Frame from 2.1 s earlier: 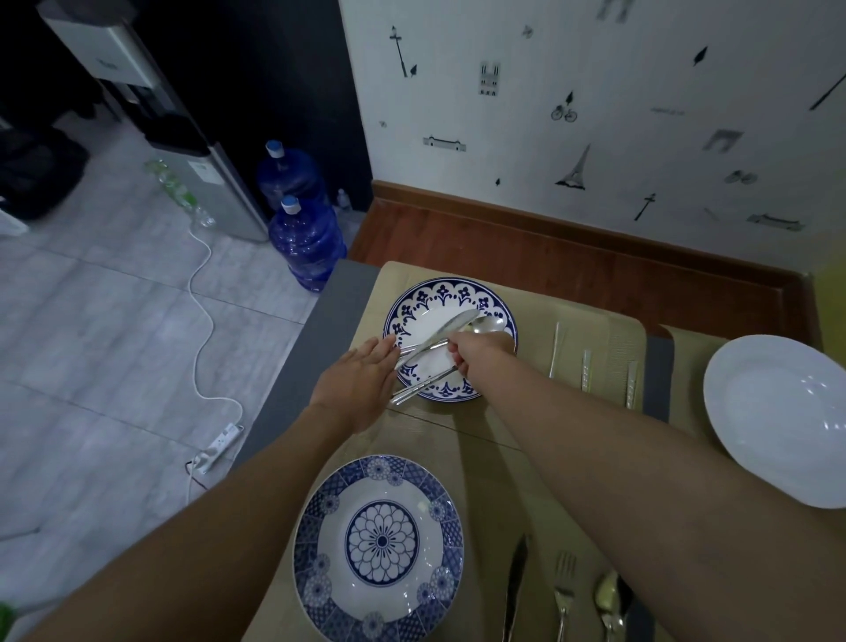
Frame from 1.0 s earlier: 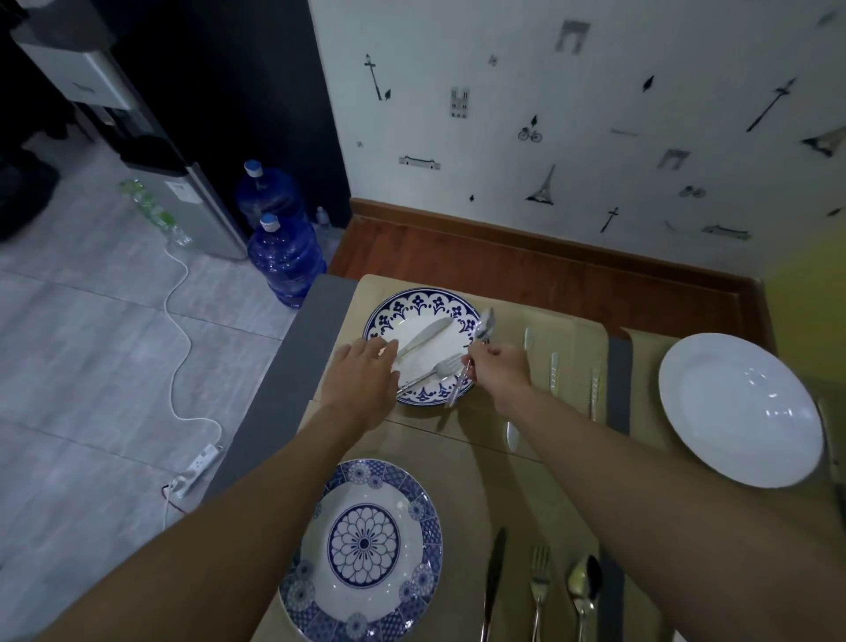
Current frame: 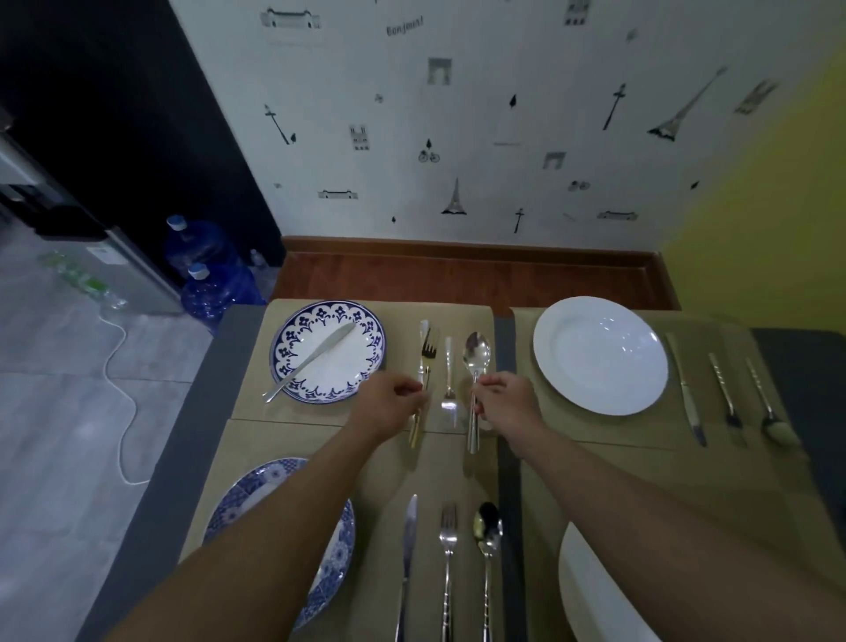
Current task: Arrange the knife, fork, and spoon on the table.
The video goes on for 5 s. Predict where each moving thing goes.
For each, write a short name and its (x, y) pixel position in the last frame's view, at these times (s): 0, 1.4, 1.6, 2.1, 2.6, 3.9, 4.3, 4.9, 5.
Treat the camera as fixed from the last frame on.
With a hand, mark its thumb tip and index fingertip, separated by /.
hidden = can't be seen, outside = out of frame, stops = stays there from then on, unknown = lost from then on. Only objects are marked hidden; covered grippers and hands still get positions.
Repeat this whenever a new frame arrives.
metal spoon: (475, 392) (820, 576) (828, 579) (831, 580) outside outside outside stops
metal fork: (422, 394) (832, 580) (832, 602) (834, 603) outside (828, 613) (815, 620) stops
left hand: (425, 393)/(424, 394) (774, 575)/(768, 576) (783, 596)/(766, 591) (784, 582)/(770, 529) (824, 603)/(803, 559) (829, 608)/(800, 555) (785, 535)/(750, 495) (630, 454)/(611, 411) (597, 448)/(578, 409)
right hand: (478, 387)/(475, 382) (805, 570)/(815, 567) (816, 571)/(815, 567) (828, 566)/(826, 562) (842, 592)/(820, 563) outside/(832, 554) (814, 526)/(825, 489) (655, 437)/(665, 395) (621, 432)/(632, 390)

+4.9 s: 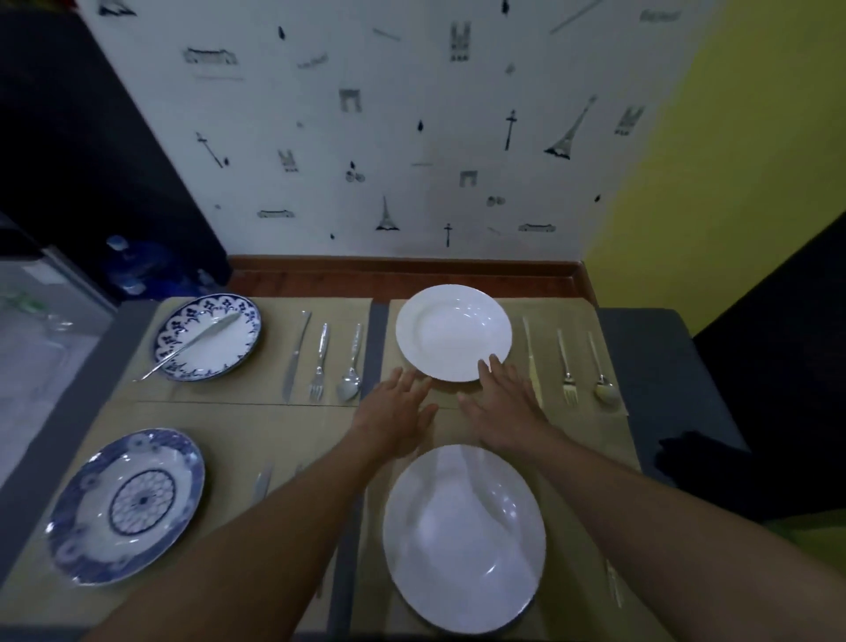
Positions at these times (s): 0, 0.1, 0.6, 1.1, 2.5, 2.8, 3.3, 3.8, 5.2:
metal table knife: (190, 344) (190, 344) (190, 344) (190, 344) (220, 350) (278, 361) (403, 406) (510, 444) (565, 540)
left hand: (434, 401)/(429, 370) (407, 398)/(402, 369) (293, 382)/(293, 360) (199, 368)/(197, 364) (204, 355)/(210, 351) (268, 366)/(269, 370) (401, 406)/(400, 414) (512, 444)/(510, 452) (572, 539)/(559, 455)
right hand: (460, 388)/(482, 356) (433, 386)/(455, 353) (320, 381)/(341, 351) (229, 429)/(249, 396) (249, 444)/(260, 396) (309, 433)/(327, 387) (468, 447)/(490, 412) (595, 467)/(617, 444) (653, 489)/(688, 473)

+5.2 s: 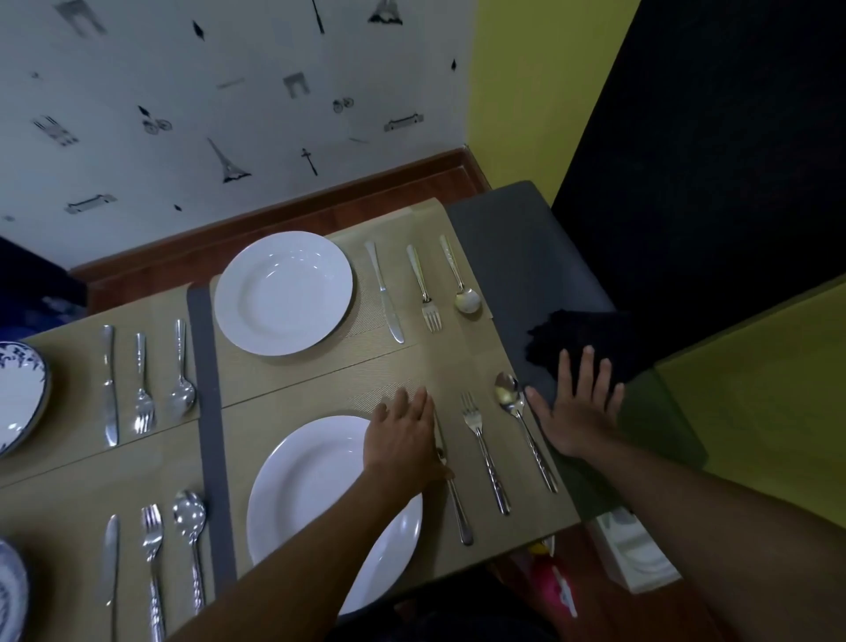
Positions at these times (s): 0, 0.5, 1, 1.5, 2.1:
metal table knife: (448, 474) (447, 484) (449, 485) (451, 493) (451, 493)
left hand: (455, 469)/(430, 389) (455, 473)/(429, 392) (457, 472)/(432, 393) (494, 456)/(467, 382) (498, 462)/(473, 389)

